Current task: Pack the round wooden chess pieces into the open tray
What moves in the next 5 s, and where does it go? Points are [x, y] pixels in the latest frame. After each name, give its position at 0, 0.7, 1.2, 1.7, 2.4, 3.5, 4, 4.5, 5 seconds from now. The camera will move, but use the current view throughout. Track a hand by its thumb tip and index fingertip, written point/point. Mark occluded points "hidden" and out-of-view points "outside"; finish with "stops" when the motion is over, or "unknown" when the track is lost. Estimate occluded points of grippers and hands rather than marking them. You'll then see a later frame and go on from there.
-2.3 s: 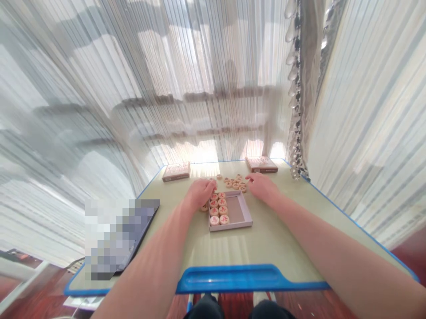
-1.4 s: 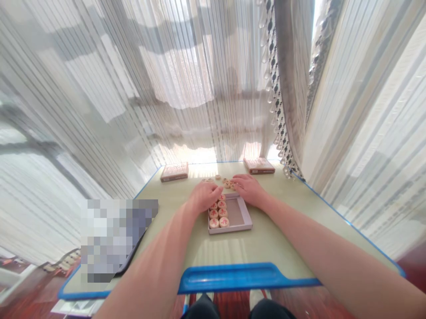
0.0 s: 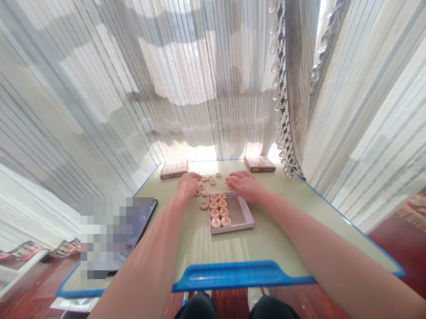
right hand: [230, 183]/[226, 182] [230, 178]/[225, 185] [228, 179]/[225, 188] [234, 189]/[237, 207] [240, 202]/[235, 200] [240, 198]/[237, 198] [243, 193]/[240, 194] [239, 197]/[243, 200] [236, 198]/[240, 202]

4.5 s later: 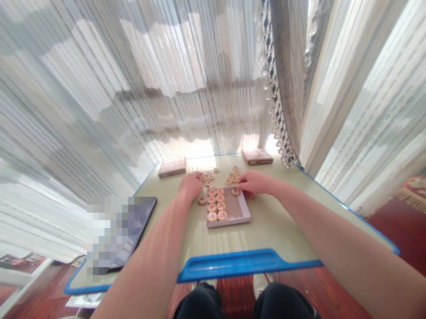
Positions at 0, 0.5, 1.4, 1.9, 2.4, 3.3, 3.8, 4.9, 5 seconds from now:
round wooden chess piece: hidden [208, 183] [224, 180] [228, 180] [231, 181] [227, 204] [232, 200] stops
left hand: [198, 183]/[203, 176] [208, 183]/[211, 182] [226, 184]/[226, 179] [228, 185]/[229, 179] [217, 182]/[226, 176] [212, 177]/[219, 181] stops
right hand: [236, 190]/[241, 193] [233, 191]/[238, 195] [227, 178]/[228, 180] [230, 178]/[230, 179] [232, 183]/[230, 182] [231, 208]/[226, 205] [235, 204]/[232, 204] [234, 205]/[232, 200] [234, 204]/[232, 199]

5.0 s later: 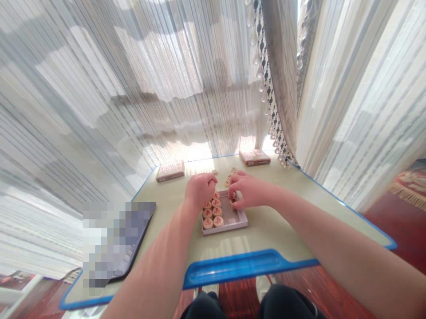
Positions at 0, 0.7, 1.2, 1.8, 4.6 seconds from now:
left hand: [210, 180]/[218, 184] [208, 178]/[215, 178] [209, 178]/[215, 179] [209, 180]/[215, 181] [203, 168]/[214, 174]
right hand: [234, 205]/[232, 200] [240, 182]/[243, 180] [241, 183]/[241, 180] [243, 185]/[242, 181] [233, 174]/[230, 175]

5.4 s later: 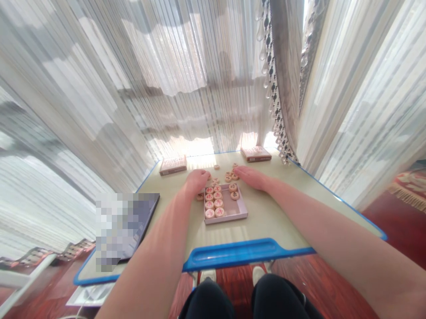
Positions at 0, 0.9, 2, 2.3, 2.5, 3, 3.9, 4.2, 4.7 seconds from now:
round wooden chess piece: hidden [224, 174] [233, 190] [234, 192] stops
left hand: [209, 173]/[209, 180] [225, 177]/[223, 174] [221, 175]/[220, 175] [230, 181]/[227, 178] [228, 180]/[227, 176] [220, 178]/[221, 177] [200, 181]/[204, 173] [204, 181]/[211, 178] [200, 177]/[204, 171]
right hand: [234, 170]/[232, 171] [228, 178]/[225, 174] [236, 194]/[236, 189] [235, 196]/[234, 192] [237, 197]/[236, 193] [235, 198]/[235, 193] [236, 197]/[236, 194] [236, 198]/[236, 195] [237, 186]/[238, 188]

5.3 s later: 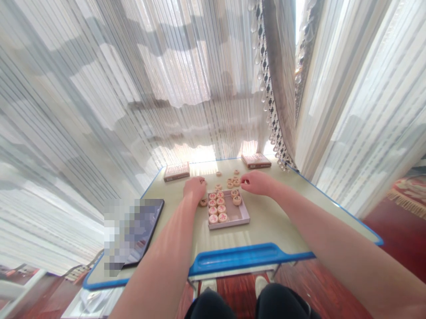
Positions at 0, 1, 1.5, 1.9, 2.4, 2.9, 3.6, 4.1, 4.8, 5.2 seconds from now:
round wooden chess piece: hidden [206, 180] [222, 177] [226, 177] [232, 179] [232, 178] [238, 203] [239, 204] [240, 205] [240, 208]
left hand: [205, 182]/[205, 180] [210, 180]/[209, 177] [225, 182]/[222, 174] [230, 181]/[226, 175] [230, 180]/[229, 179] [227, 177]/[226, 182] [224, 179]/[220, 187] stops
right hand: [243, 185]/[244, 187] [235, 182]/[237, 184] [234, 180]/[231, 175] [231, 184]/[227, 177] [231, 184]/[231, 179] [233, 182]/[230, 175] [238, 214]/[234, 211] [240, 214]/[237, 212] [243, 211]/[237, 210] [242, 202]/[235, 203]

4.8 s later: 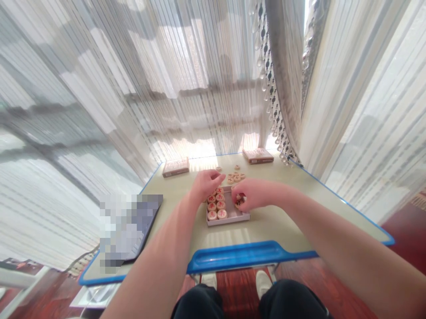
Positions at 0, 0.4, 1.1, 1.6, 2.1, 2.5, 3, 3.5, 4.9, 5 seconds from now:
left hand: [224, 175]/[220, 183] [224, 175]/[219, 183] [225, 175]/[220, 184] [224, 179]/[228, 181] [227, 188]/[234, 190] [221, 185]/[233, 187] [212, 175]/[218, 175] [210, 173]/[215, 173] stops
right hand: [243, 207]/[237, 206] [242, 198]/[235, 199] [242, 197]/[236, 198] [242, 196]/[237, 193] [243, 196]/[237, 196] [244, 195]/[236, 195] [244, 178]/[237, 178] [245, 178]/[236, 173] [237, 180]/[236, 178] [237, 180]/[234, 176]

